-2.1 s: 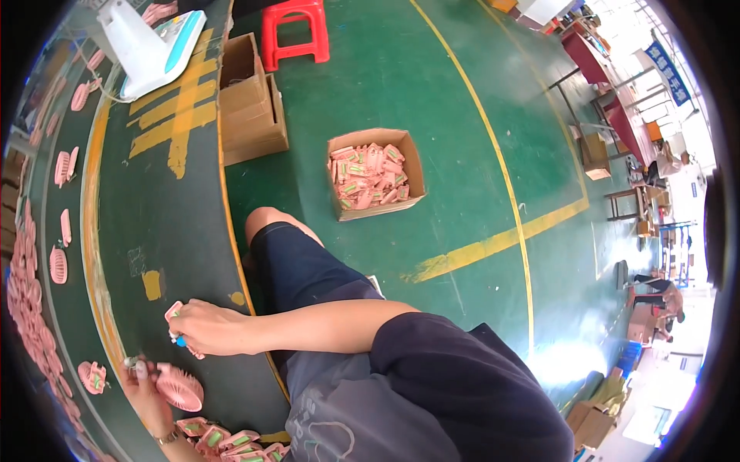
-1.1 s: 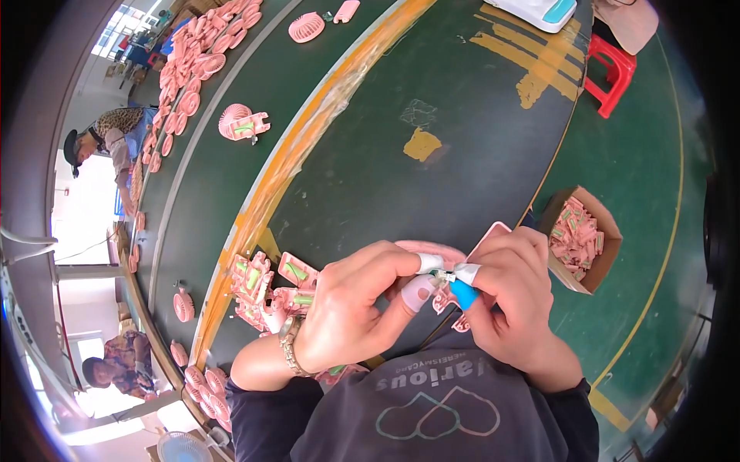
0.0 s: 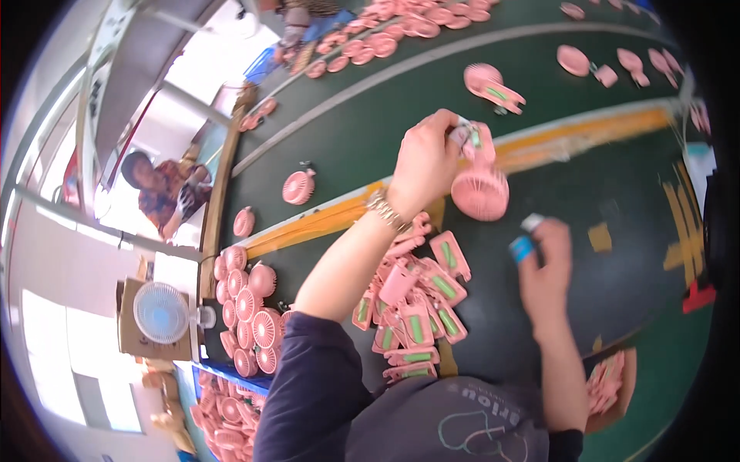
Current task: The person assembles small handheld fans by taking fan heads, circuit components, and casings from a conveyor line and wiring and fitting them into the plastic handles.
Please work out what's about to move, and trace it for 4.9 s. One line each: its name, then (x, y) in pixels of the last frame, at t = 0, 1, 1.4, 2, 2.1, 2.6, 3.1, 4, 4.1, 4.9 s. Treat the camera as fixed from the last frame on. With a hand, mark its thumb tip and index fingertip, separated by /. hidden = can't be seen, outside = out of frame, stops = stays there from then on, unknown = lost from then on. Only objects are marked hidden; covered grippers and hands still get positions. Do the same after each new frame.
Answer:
pink round fan head: (479, 193) (547, 134) stops
pink handle casing with battery: (479, 144) (511, 110) stops
pink round fan head: (298, 187) (500, 237) (506, 226) (469, 195) (450, 208) (554, 331) hidden hidden hidden (469, 310)
pink handle casing with battery: hidden (543, 276) (576, 251) (479, 202) (465, 215) (497, 320) (574, 337) (566, 334) (572, 333) (535, 306)
left hand: (458, 131)/(455, 128) (487, 272)/(511, 242) (524, 258)/(532, 249) (450, 171)/(454, 154) (449, 173)/(457, 160) (558, 308)/(575, 302) (565, 336)/(588, 324) (555, 333)/(564, 320) (549, 332)/(556, 322) (478, 318)/(476, 311)
right hand: (523, 249)/(530, 224) (559, 307)/(560, 288) (597, 297)/(606, 284) (550, 225)/(547, 205) (542, 235)/(540, 221) (576, 345)/(582, 326) (584, 357)/(596, 351) (562, 353)/(580, 346) (569, 350)/(579, 342) (505, 327)/(509, 326)

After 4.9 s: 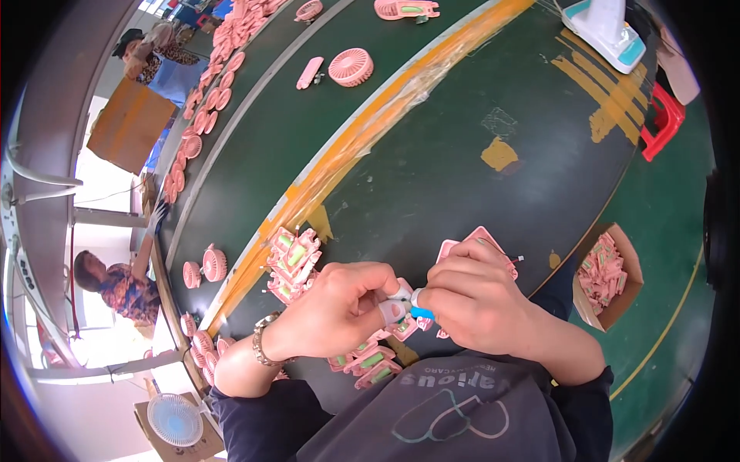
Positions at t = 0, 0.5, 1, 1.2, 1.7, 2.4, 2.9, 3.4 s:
pink round fan head: (399, 292) (404, 256) (430, 275) (415, 288) (324, 69) stops
pink handle casing with battery: (483, 245) (447, 260) (463, 246) (451, 267) (348, 45) stops
pink handle casing with battery: (447, 251) hidden hidden hidden (481, 238) (373, 234) hidden hidden
yellow-taped cardboard box of casings: (129, 125) (129, 125) (129, 125) (129, 125) (129, 125) (191, 109) (454, 66) hidden
left hand: (394, 308)/(387, 303) (391, 277)/(394, 269) (400, 305)/(401, 293) (402, 253)/(404, 250) (284, 105)/(266, 79) (189, 61)/(170, 89) unknown
right hand: (432, 303)/(432, 302) (430, 271)/(426, 266) (447, 293)/(444, 287) (438, 248)/(431, 237) (479, 262)/(485, 224) (388, 252)/(374, 225) (463, 146)/(430, 139) (644, 306)/(631, 268)

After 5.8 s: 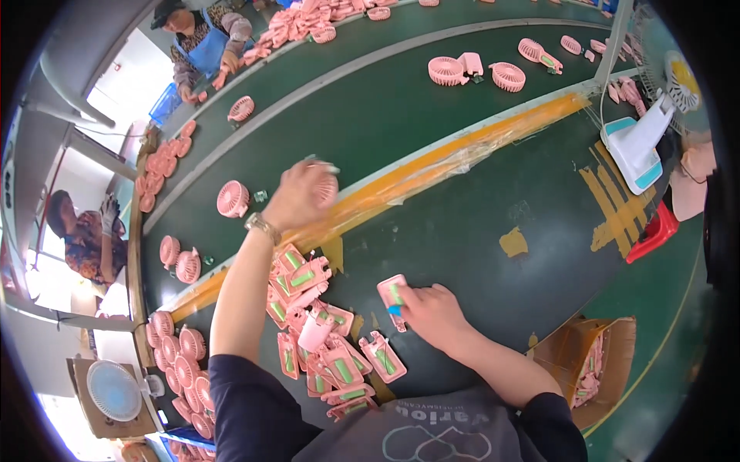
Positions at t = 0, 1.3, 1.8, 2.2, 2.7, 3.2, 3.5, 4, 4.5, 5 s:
pink round fan head: (321, 188) (435, 367) (427, 335) (451, 307) (435, 360) (425, 71) stops
pink handle casing with battery: (393, 297) (454, 354) (475, 336) (494, 318) (469, 347) (467, 69) stops
pink round fan head: (232, 199) (232, 199) (232, 199) (232, 199) (232, 199) (232, 199) (280, 166) (351, 241) (444, 289) (495, 343)
left hand: (329, 213)/(330, 175) (448, 342)/(465, 327) (446, 334)/(464, 314) (453, 342)/(458, 327) (444, 324)/(437, 318) (334, 132)/(336, 120) (329, 168)/(327, 157) (316, 190)/(321, 171) (386, 216)/(388, 193) (434, 249)/(439, 227)
right hand: (405, 308)/(404, 291) (481, 351)/(483, 344) (488, 348)/(491, 339) (479, 347)/(492, 340) (478, 321)/(475, 316) outside (555, 459)/outside (379, 347)/(381, 332) (408, 296)/(405, 291) (454, 298)/(451, 296)

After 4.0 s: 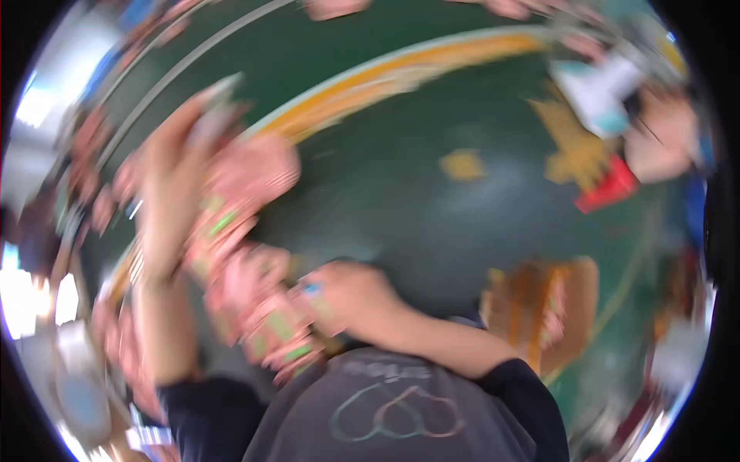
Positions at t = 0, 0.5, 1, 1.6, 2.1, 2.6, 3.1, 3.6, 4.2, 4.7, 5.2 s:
pink round fan head: (254, 171) (333, 191) (383, 217) hidden hidden hidden hidden hidden (424, 239) (474, 267) (447, 268)
pink handle casing with battery: (318, 306) hidden hidden hidden hidden hidden (474, 318) (492, 277) (455, 328) (490, 267) (470, 258)
left hand: (212, 118)/(220, 98) (292, 131)/(297, 108) (357, 166)/(363, 142) (470, 256)/(482, 240) (457, 229)/(457, 213) (444, 219)/(445, 204) (458, 277)/(472, 268) (438, 298)/(459, 286) (420, 294)/(456, 288) (448, 283)/(458, 259) (440, 292)/(435, 284)
right hand: (315, 302)/(315, 285) (339, 238)/(335, 233) (392, 232)/(388, 230) (459, 252)/(462, 246) (460, 238)/(468, 237) (461, 230)/(468, 227) (494, 296)/(497, 296) (474, 302)/(485, 303) (469, 302)/(462, 290) (480, 297)/(493, 295) (468, 290)/(478, 286)

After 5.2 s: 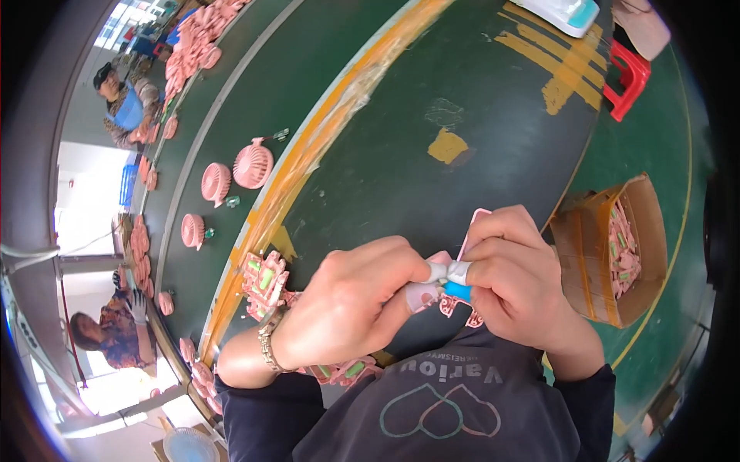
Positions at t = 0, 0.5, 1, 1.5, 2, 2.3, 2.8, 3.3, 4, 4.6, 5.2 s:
pink round fan head: (437, 262) (310, 97) (357, 1) stops
pink handle casing with battery: (472, 243) (291, 55) (317, 50) hidden hidden hidden hidden hidden hidden hidden hidden
pink round fan head: (253, 165) (245, 163) (241, 162) (198, 353) (241, 433) (250, 375) (322, 294) (339, 304) (354, 307) (343, 316) (250, 297)
pink handle casing with battery: hidden hidden hidden (309, 302) (425, 238) (437, 242) (408, 317) (404, 345) (414, 334) (400, 348) (308, 290)
left hand: (429, 290)/(419, 283) (282, 77)/(279, 68) (291, 141)/(290, 135) (164, 352)/(151, 334) (255, 420)/(237, 408) (276, 364)/(261, 344) (394, 306)/(381, 288) (406, 322)/(405, 307) (401, 318)/(394, 300) (396, 331)/(385, 319) (295, 304)/(282, 299)
right hand: (470, 278)/(470, 276) (339, 270)/(325, 240) (333, 307)/(313, 293) (325, 304)/(315, 291) (450, 250)/(431, 244) (465, 259)/(451, 237) (443, 298)/(432, 283) (432, 312)/(430, 310) (432, 300)/(431, 292) (422, 313)/(422, 303) (309, 279)/(313, 273)

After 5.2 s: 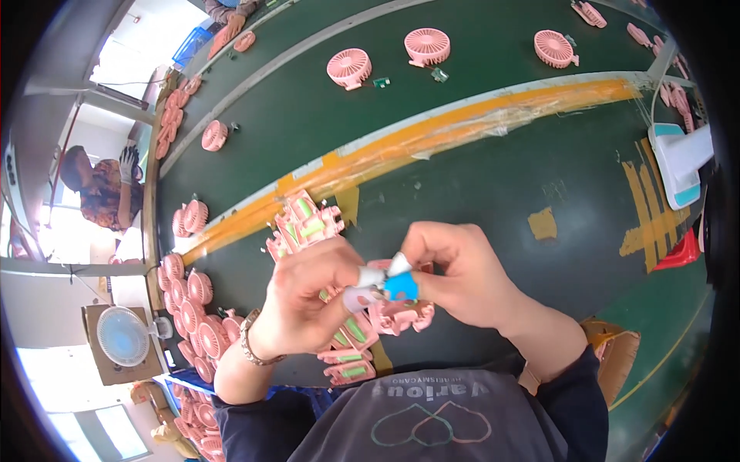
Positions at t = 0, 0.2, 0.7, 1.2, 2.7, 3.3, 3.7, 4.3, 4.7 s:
pink round fan head: (391, 310) (354, 185) (355, 51) stops
pink handle casing with battery: (414, 306) (368, 151) (346, 100) (324, 52) stops
pink round fan head: (427, 46) (427, 46) (427, 46) (430, 92) (209, 261) stops
pink round fan head: (349, 67) (349, 67) (349, 67) (392, 103) (215, 304) stops
pink round fan head: (214, 135) (214, 135) (214, 135) (214, 135) (260, 106) (304, 140) (381, 248) (442, 350) hidden
pink handle casing with battery: hidden hidden hidden (336, 315) (481, 234) (457, 233) (441, 268) (457, 370) (447, 368)
left hand: (367, 296)/(360, 287) (306, 179)/(306, 167) (409, 78)/(416, 64) (387, 67)/(383, 69) (280, 105)/(282, 96) (270, 112)/(265, 95) (359, 264)/(364, 234) (436, 347)/(449, 331) (418, 358)/(421, 347)
right hand: (394, 279)/(404, 278) (373, 171)/(383, 160) (341, 314)/(327, 284) (347, 307)/(338, 292) (502, 234)/(503, 215) (474, 224)/(474, 202) (457, 252)/(449, 242) (472, 351)/(472, 345) (461, 351)/(463, 346)

